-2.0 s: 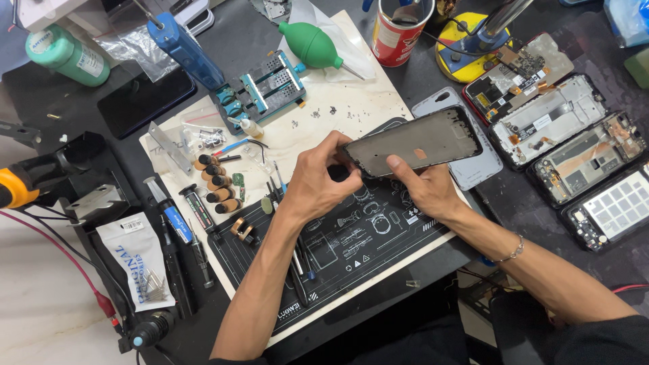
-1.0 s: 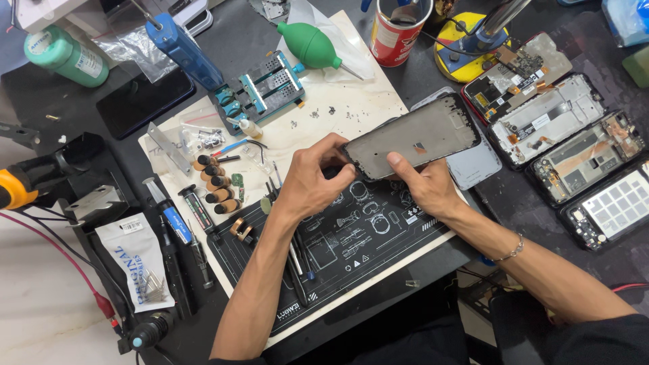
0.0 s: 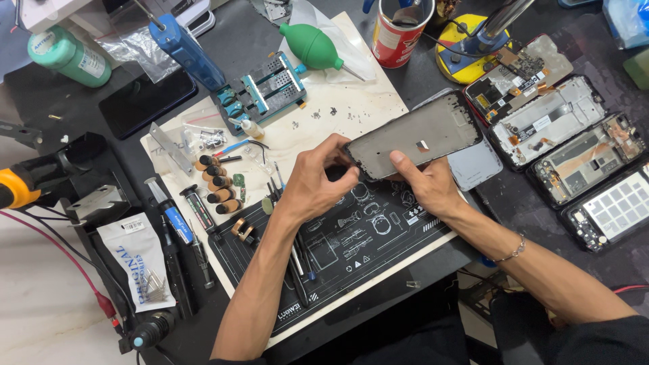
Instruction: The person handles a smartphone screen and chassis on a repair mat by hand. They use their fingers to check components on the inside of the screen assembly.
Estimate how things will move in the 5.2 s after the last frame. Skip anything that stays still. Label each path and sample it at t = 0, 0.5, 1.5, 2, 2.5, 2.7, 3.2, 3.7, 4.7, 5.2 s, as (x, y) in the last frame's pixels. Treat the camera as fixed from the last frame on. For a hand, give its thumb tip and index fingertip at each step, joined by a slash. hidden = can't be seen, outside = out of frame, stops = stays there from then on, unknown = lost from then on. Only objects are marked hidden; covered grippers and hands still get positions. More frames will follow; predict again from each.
gray phone chassis with black rim: (414, 137) (413, 136) (412, 137) (412, 136) (414, 134) (416, 133) (418, 139) (417, 144) (412, 158) (416, 145)
left hand: (356, 171)/(354, 148) (357, 169)/(354, 146) (352, 167)/(354, 148) (353, 167)/(355, 147) (353, 164)/(355, 147) (355, 162)/(353, 142) (358, 156)/(354, 151) (351, 152)/(347, 152) stops
right hand: (395, 156)/(389, 152) (395, 157)/(389, 154) (394, 158)/(389, 156) (395, 157)/(390, 154) (396, 155)/(391, 152) (399, 153)/(393, 147) (399, 154)/(392, 146) (398, 158)/(386, 147) (392, 168)/(390, 176) (398, 159)/(386, 144)

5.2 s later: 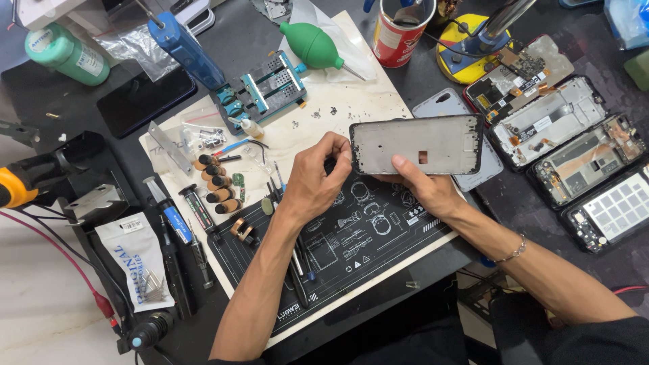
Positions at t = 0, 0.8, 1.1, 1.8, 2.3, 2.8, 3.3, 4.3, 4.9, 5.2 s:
gray phone chassis with black rim: (416, 145) (416, 144) (410, 145) (408, 143) (374, 148) (375, 173) (384, 163) (382, 172) stops
left hand: (348, 153)/(345, 155) (353, 152)/(348, 148) (346, 145)/(346, 153) (347, 150)/(342, 154) (316, 128)/(315, 124) (334, 138)/(332, 126) (335, 147)/(341, 123) (344, 158)/(342, 132) stops
right hand: (398, 159)/(386, 144) (399, 159)/(385, 141) (396, 161)/(381, 145) (395, 161)/(381, 147) (422, 157)/(377, 142) (396, 161)/(370, 156) (409, 151)/(364, 155) (404, 170)/(365, 156) stops

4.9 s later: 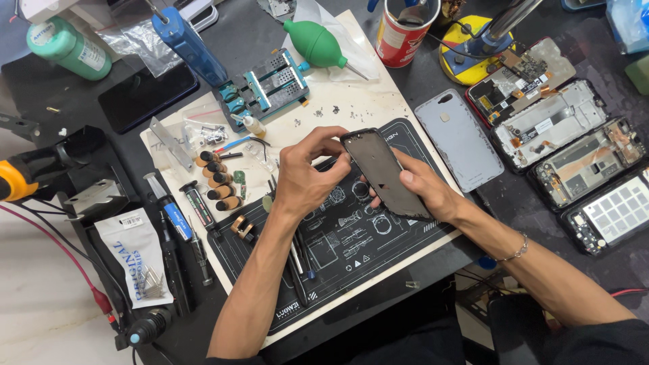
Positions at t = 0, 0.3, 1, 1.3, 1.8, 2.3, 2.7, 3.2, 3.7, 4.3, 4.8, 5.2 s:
gray phone chassis with black rim: (385, 174) (385, 173) (388, 168) (388, 169) (386, 167) (389, 163) (390, 162) (386, 162) stops
left hand: (346, 155)/(346, 132) (347, 155)/(346, 132) (347, 151)/(347, 130) (349, 152)/(347, 132) (342, 146)/(348, 128) (348, 150)/(349, 126) (348, 150)/(350, 128) (357, 162)/(356, 148) stops
right hand: (404, 174)/(367, 156) (407, 171)/(368, 154) (411, 161)/(372, 154) (408, 161)/(369, 152) (405, 162)/(368, 150) (413, 151)/(370, 155) (414, 150)/(368, 155) (410, 154)/(373, 154) stops

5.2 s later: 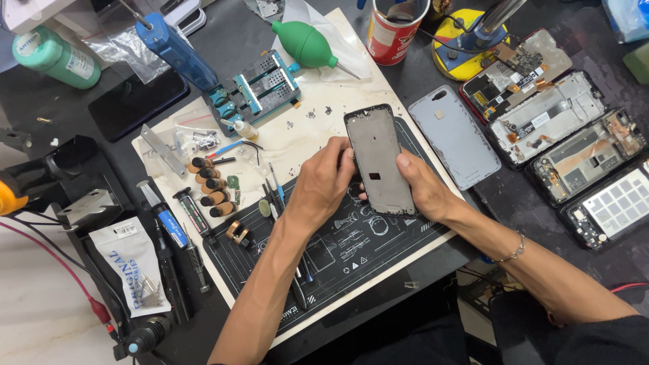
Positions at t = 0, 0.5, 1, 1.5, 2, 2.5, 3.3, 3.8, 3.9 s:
gray phone chassis with black rim: (380, 159) (380, 163) (378, 164) (376, 168) (376, 172) (374, 174) (374, 174) (377, 170) (379, 169)
right hand: (401, 153)/(367, 152) (398, 160)/(366, 152) (397, 163)/(365, 155) (393, 172)/(362, 146) (392, 174)/(363, 149) (386, 179)/(361, 152) (387, 179)/(360, 155) (396, 170)/(363, 157) (397, 168)/(364, 158)

